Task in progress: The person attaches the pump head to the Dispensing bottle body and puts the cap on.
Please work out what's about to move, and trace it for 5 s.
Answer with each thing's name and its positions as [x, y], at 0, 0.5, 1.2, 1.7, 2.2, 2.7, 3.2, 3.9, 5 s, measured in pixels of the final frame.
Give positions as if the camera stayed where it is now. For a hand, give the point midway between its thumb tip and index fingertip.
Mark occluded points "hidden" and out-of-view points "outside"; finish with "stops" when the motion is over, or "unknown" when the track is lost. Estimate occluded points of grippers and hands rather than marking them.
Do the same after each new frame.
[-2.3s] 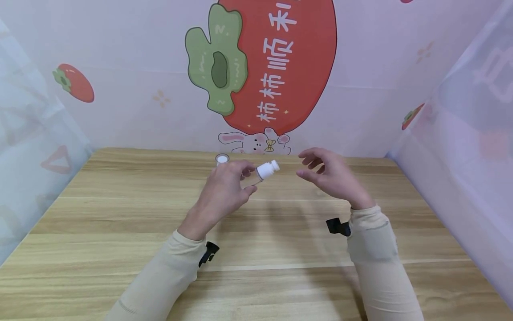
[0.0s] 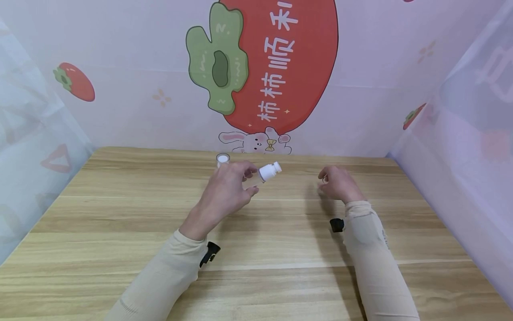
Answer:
transparent plastic bottle cap: [323, 188] [322, 186] [322, 176] [316, 172] [309, 170] [301, 170] [296, 168] [293, 170] [285, 173]
right hand: [316, 183] [317, 184] [315, 176] [313, 173] [307, 172] [301, 169] [296, 168] [288, 171] [278, 176]

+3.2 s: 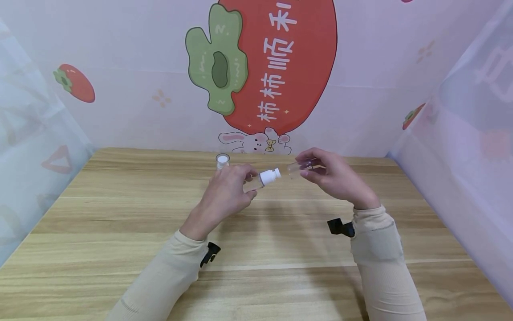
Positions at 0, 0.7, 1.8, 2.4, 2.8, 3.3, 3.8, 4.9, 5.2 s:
transparent plastic bottle cap: [296, 169] [292, 170] [285, 174] [278, 176] [277, 177] [276, 177] [275, 178] [274, 179] [267, 173]
right hand: [296, 169] [288, 171] [278, 176] [273, 178] [273, 178] [271, 178] [270, 179] [272, 177] [278, 174]

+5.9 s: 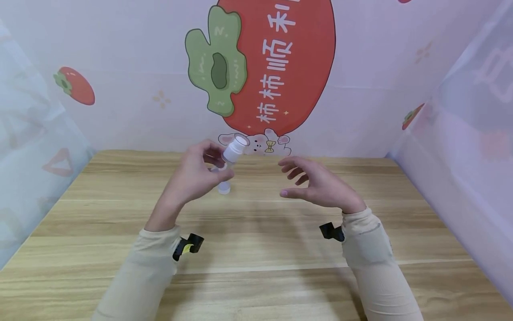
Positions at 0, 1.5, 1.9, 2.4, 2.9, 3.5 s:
clear dispensing bottle with white pump head: [226, 160] [200, 172] [201, 175] stops
transparent plastic bottle cap: [236, 147] [201, 157] [202, 162] [201, 164] stops
left hand: [225, 164] [198, 172] [198, 176] stops
right hand: [276, 180] [278, 191] [278, 193] [277, 194] stops

